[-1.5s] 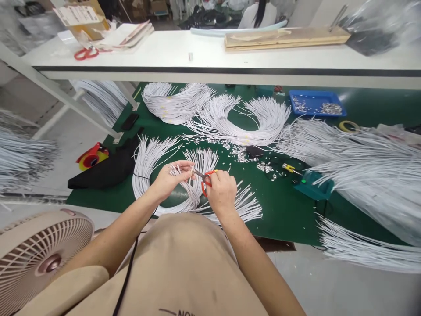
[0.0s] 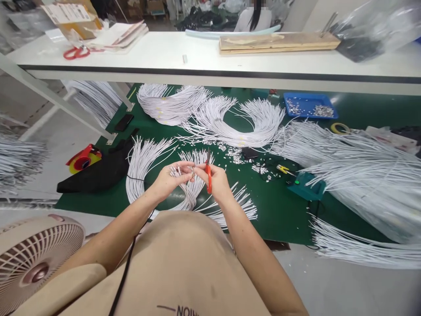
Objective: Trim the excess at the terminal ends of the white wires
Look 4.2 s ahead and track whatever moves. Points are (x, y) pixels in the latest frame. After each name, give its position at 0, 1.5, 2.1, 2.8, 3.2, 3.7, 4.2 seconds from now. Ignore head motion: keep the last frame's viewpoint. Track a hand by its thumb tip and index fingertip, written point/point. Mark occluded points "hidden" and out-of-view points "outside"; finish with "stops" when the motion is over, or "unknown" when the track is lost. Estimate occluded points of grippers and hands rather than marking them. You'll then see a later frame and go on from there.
red-handled scissors: (209, 171) (205, 174) (206, 178) (213, 180) (213, 179) (218, 171) (223, 172)
small bunch of white wires: (184, 180) (181, 179) (186, 183) (194, 185) (194, 184) stops
left hand: (194, 175)/(194, 164) (193, 172)/(192, 166) (198, 175)/(197, 172) (205, 176)/(204, 177) (204, 174)/(205, 179) (205, 174)/(206, 178) (207, 175)/(207, 166)
right hand: (196, 169)/(195, 171) (199, 174)/(202, 175) (206, 179)/(208, 180) (214, 181)/(216, 184) (215, 181)/(215, 184) (207, 170)/(205, 169) (211, 171)/(207, 172)

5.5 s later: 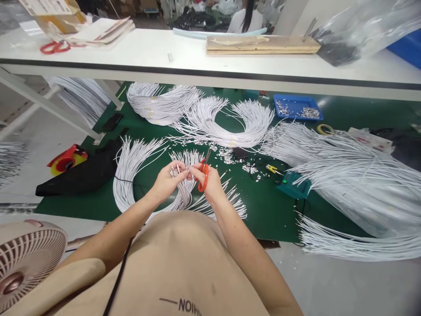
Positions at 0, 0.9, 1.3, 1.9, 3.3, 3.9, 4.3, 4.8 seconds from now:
red-handled scissors: (205, 170) (196, 175) (202, 175) (207, 168) (199, 175) (204, 166) stops
left hand: (189, 171)/(187, 170) (189, 172)/(189, 172) (190, 170)/(189, 169) (191, 171)/(189, 167) (191, 171)/(194, 162) (193, 172)/(194, 159) (192, 175)/(192, 162) (189, 171)/(189, 162)
right hand: (190, 167)/(190, 169) (196, 176)/(198, 179) (197, 174)/(198, 176) (194, 167)/(192, 166) (201, 176)/(203, 178) (193, 165)/(190, 168) (204, 166)/(200, 162) (190, 165)/(189, 166)

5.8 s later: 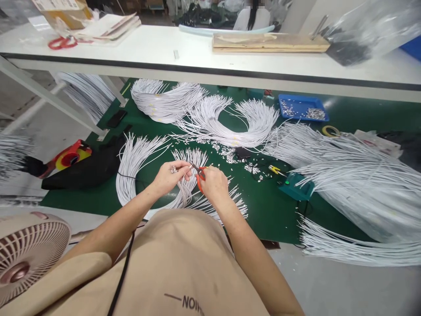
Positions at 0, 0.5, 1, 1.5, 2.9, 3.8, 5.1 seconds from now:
red-handled scissors: (200, 173) (208, 165) (208, 166) (210, 166) (211, 173) (202, 178) (213, 174)
left hand: (191, 168)/(192, 169) (194, 170)/(194, 168) (193, 169)/(193, 160) (193, 169)/(192, 158) (196, 172)/(194, 163) (195, 173)/(193, 167) (197, 176)/(196, 170)
right hand: (200, 176)/(202, 178) (196, 162)/(194, 162) (197, 161)/(195, 162) (202, 162)/(200, 162) (199, 163)/(199, 173) (200, 178)/(203, 183) (200, 170)/(198, 171)

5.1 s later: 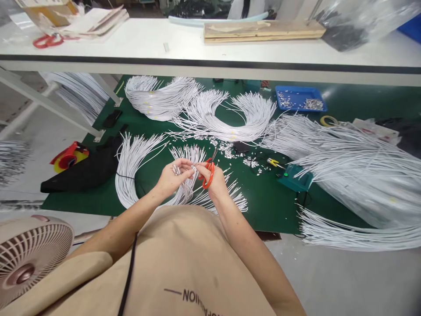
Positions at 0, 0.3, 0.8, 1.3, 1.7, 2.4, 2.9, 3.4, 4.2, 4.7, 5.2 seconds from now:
red-handled scissors: (210, 169) (209, 167) (209, 167) (212, 167) (200, 174) (201, 172) (209, 173) (204, 172) (211, 169) (191, 166) (204, 168)
right hand: (197, 166)/(195, 166) (196, 164)/(195, 165) (196, 165)/(196, 167) (202, 164)/(200, 164) (197, 172)/(196, 174) (202, 172)/(204, 175) (195, 169)/(193, 170) (195, 165)/(194, 166) (200, 164)/(198, 167) (187, 164)/(188, 168) (196, 166)/(197, 169)

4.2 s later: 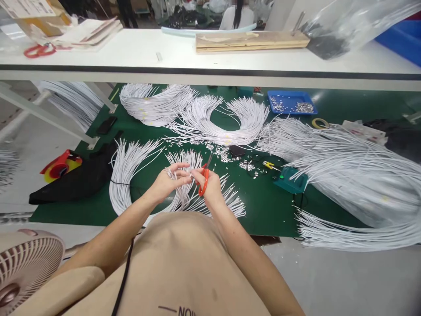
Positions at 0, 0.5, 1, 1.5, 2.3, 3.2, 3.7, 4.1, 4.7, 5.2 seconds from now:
red-handled scissors: (205, 175) (186, 172) (199, 173) (194, 177) (202, 168) (198, 170) (181, 186) (191, 183) (201, 175) (193, 176)
small bunch of white wires: (179, 184) (179, 183) (173, 183) (174, 184) (177, 183) (175, 182) (170, 183) (178, 182) (173, 182) (172, 184)
left hand: (190, 179)/(190, 166) (189, 182)/(189, 169) (184, 173)/(184, 169) (186, 175)/(185, 172) (188, 173)/(189, 175) (187, 175)/(186, 164) (177, 168)/(176, 161) (183, 178)/(184, 170) (181, 171)/(182, 168) (184, 175)/(183, 171)
right hand: (194, 170)/(193, 173) (181, 170)/(182, 174) (191, 171)/(192, 174) (191, 178)/(196, 183) (189, 167)/(189, 168) (191, 167)/(189, 167) (177, 185)/(179, 185) (184, 180)/(184, 182) (190, 171)/(188, 172) (191, 176)/(192, 177)

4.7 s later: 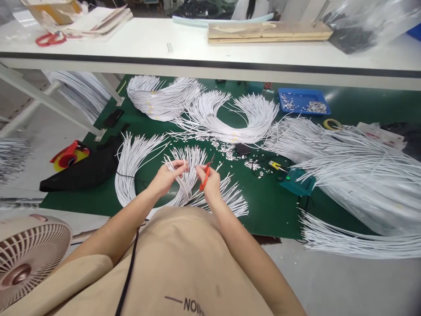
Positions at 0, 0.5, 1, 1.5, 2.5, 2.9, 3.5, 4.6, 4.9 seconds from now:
red-handled scissors: (207, 173) (199, 173) (198, 174) (207, 171) (203, 172) (208, 175) (195, 181) (207, 173) (208, 170)
right hand: (196, 167)/(194, 169) (197, 173)/(198, 174) (199, 176)/(202, 178) (197, 170)/(197, 172) (193, 169)/(191, 169) (198, 170)/(195, 171) (191, 179)/(195, 182) (198, 171)/(197, 172) (195, 168)/(193, 167)

